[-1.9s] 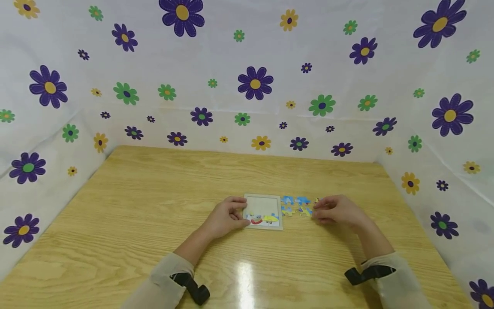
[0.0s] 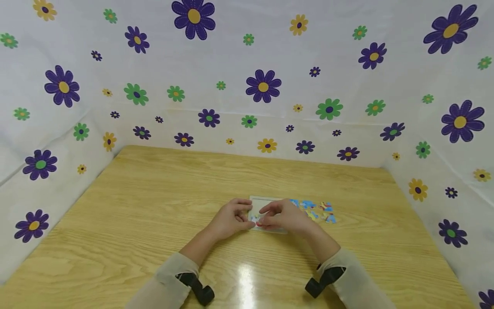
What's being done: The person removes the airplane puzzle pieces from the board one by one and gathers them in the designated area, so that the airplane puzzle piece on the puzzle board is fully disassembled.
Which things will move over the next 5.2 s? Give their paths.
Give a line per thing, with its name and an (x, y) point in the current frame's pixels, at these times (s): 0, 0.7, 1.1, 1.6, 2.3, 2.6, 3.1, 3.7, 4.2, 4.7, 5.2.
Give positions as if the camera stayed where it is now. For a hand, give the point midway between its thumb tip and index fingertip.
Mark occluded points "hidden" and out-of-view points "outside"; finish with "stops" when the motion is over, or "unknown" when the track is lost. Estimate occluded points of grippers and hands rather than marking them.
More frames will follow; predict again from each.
white and red corner puzzle piece: (255, 221) (257, 220) (260, 221) (265, 222) (291, 224) (294, 228) (293, 230) hidden hidden hidden hidden
right hand: (261, 216) (259, 216) (263, 213) (270, 214) (294, 218) (295, 221) (294, 223) (286, 221) (269, 220) (270, 219) (273, 217)

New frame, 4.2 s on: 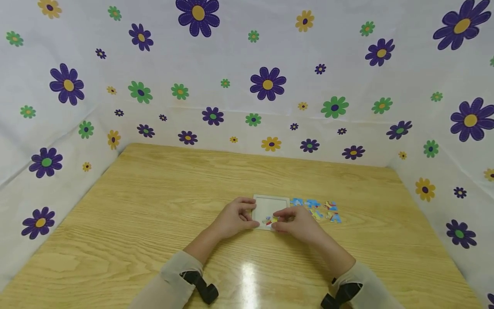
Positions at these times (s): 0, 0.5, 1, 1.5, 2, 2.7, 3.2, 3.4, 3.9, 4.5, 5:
red, yellow and white edge puzzle piece: (269, 221) (269, 221) (271, 220) (283, 217) (300, 214) (319, 223) (316, 229) stops
right hand: (273, 219) (274, 218) (277, 216) (289, 213) (305, 210) (321, 217) (319, 225) (319, 225) (318, 222) (298, 216) (283, 217)

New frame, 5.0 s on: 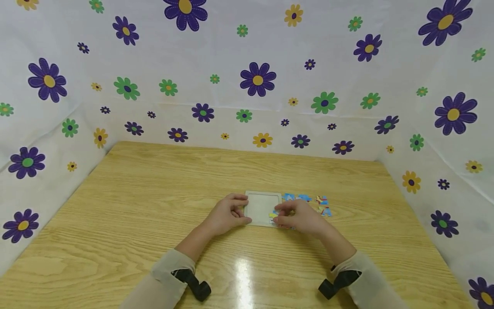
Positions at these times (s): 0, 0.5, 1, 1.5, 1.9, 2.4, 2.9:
white and yellow corner puzzle piece: (274, 216) (274, 216) (276, 217) (279, 215) (291, 216) (308, 216) (324, 221)
right hand: (274, 213) (275, 213) (279, 210) (282, 211) (294, 212) (309, 212) (324, 217)

